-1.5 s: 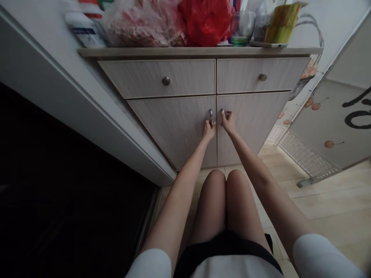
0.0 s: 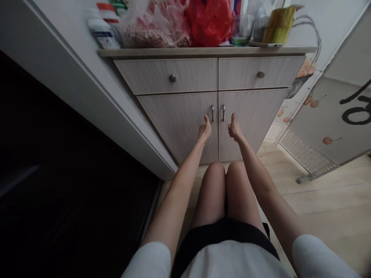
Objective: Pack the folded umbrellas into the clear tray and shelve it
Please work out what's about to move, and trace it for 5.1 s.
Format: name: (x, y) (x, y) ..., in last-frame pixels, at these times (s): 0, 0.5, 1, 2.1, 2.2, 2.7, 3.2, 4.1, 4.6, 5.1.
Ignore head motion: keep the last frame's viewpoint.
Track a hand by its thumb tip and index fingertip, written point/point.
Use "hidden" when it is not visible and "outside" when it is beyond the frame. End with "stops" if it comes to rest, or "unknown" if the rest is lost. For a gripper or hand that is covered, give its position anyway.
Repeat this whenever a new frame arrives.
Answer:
light wood cabinet door: (185, 127) (185, 127) (184, 127) (163, 153) (148, 154) (129, 158) (127, 153) stops
light wood cabinet door: (248, 124) (248, 124) (247, 124) (275, 141) (285, 142) (302, 142) (301, 135) stops
left hand: (206, 115)/(213, 130) (205, 114)/(210, 130) (214, 114)/(216, 114) (146, 169)/(149, 171) (129, 176)/(131, 176) (89, 187)/(99, 170) (173, 155)/(171, 152) (211, 114)/(211, 116) (213, 111)/(215, 119) (210, 120)/(212, 123)

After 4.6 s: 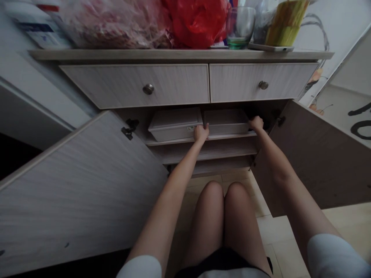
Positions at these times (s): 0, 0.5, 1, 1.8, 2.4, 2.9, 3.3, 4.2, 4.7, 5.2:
clear plastic tray: (227, 124) (228, 130) (229, 177) (224, 187) (225, 187) (225, 186) (226, 189) (224, 189) (225, 187) (224, 185)
blue folded umbrella: hidden hidden (248, 119) (248, 119) (244, 119) (240, 134) (227, 183) (219, 177) (224, 175) (222, 175)
left hand: (208, 124)/(209, 133) (204, 137)/(205, 140) (197, 196)/(197, 200) (192, 204)/(194, 206) unknown
right hand: (250, 123)/(250, 122) (258, 132)/(255, 133) (266, 185)/(262, 185) (254, 140)/(256, 136) (245, 128)/(250, 123) (253, 144)/(252, 136) (249, 184)/(240, 176) (239, 179)/(233, 172) (255, 127)/(256, 123) (246, 129)/(256, 122)

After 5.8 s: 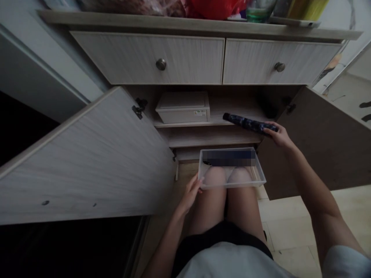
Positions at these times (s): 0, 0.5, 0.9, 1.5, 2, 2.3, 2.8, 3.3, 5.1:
navy plaid folded umbrella: (250, 124) (233, 169) (227, 168) (229, 169) (227, 166) (229, 167) (230, 167) (229, 169) (232, 170)
dark plaid folded umbrella: (267, 107) (267, 107) (267, 107) (266, 106) (262, 108) (261, 109) (254, 121) (233, 179) (234, 182)
right hand: (262, 128)/(263, 124) (249, 167)/(245, 160) (247, 170)/(242, 165) (263, 118)/(266, 112) (262, 116)/(268, 108) (261, 119)/(269, 110) (267, 137)/(271, 130) (260, 177)/(251, 171) (258, 165)/(250, 161)

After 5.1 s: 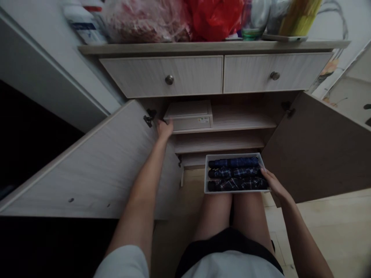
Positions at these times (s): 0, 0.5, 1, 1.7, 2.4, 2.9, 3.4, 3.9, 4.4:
clear plastic tray: (235, 173) (237, 173) (237, 173) (249, 173) (263, 163) (266, 165) (264, 166) (263, 168) (257, 169)
blue folded umbrella: (234, 162) (237, 161) (236, 162) (246, 163) (262, 152) (265, 153) (264, 155) (258, 155) (258, 156)
navy plaid folded umbrella: (234, 173) (237, 172) (236, 173) (247, 172) (261, 161) (264, 163) (263, 165) (259, 166) (259, 168)
dark plaid folded umbrella: (237, 185) (238, 183) (238, 184) (249, 183) (262, 171) (264, 173) (263, 176) (261, 178) (260, 180)
white plastic box: hidden hidden (192, 120) (187, 138) (195, 159) (195, 160) (195, 159) (200, 162) (215, 166)
right hand: (261, 168)/(253, 165) (263, 168)/(255, 165) (263, 168)/(255, 166) (275, 170)/(270, 169) (291, 166)/(288, 165) (295, 168)/(291, 167) (295, 169)/(290, 167) (291, 167)/(286, 165) (276, 165)/(270, 163)

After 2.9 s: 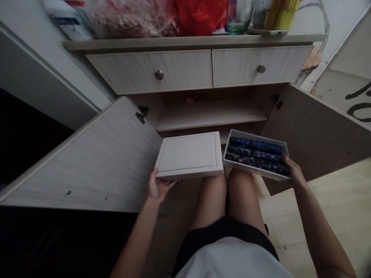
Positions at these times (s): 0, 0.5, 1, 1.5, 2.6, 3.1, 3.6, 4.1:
clear plastic tray: (257, 155) (255, 157) (254, 157) (248, 158) hidden hidden hidden hidden
blue folded umbrella: (256, 144) (254, 146) (249, 146) (248, 147) hidden hidden hidden hidden
white plastic box: (190, 154) (189, 153) (194, 156) (209, 159) (221, 155) (218, 130) (211, 113) (211, 112)
left hand: (158, 168)/(165, 164) (159, 168)/(164, 163) (163, 168)/(169, 165) (176, 170)/(182, 167) (190, 166)/(195, 165) (200, 139)/(199, 139) (197, 117)/(195, 123) (197, 117)/(188, 114)
right hand: (282, 156)/(279, 155) (282, 156)/(278, 156) (278, 154)/(274, 153) (264, 153)/(259, 153) (250, 154)/(247, 153) (241, 125)/(239, 127) (230, 107)/(232, 110) (234, 103)/(233, 102)

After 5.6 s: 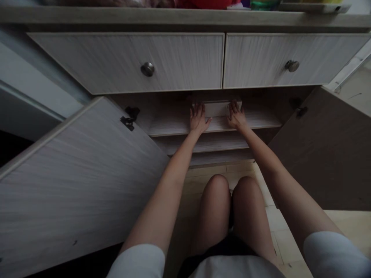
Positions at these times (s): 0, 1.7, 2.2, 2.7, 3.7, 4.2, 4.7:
light wood cabinet door: (81, 192) hidden (124, 181) (171, 158) (175, 137) (175, 135) (173, 141)
light wood cabinet door: (328, 151) hidden (310, 153) (283, 143) (262, 130) (261, 130) (265, 134)

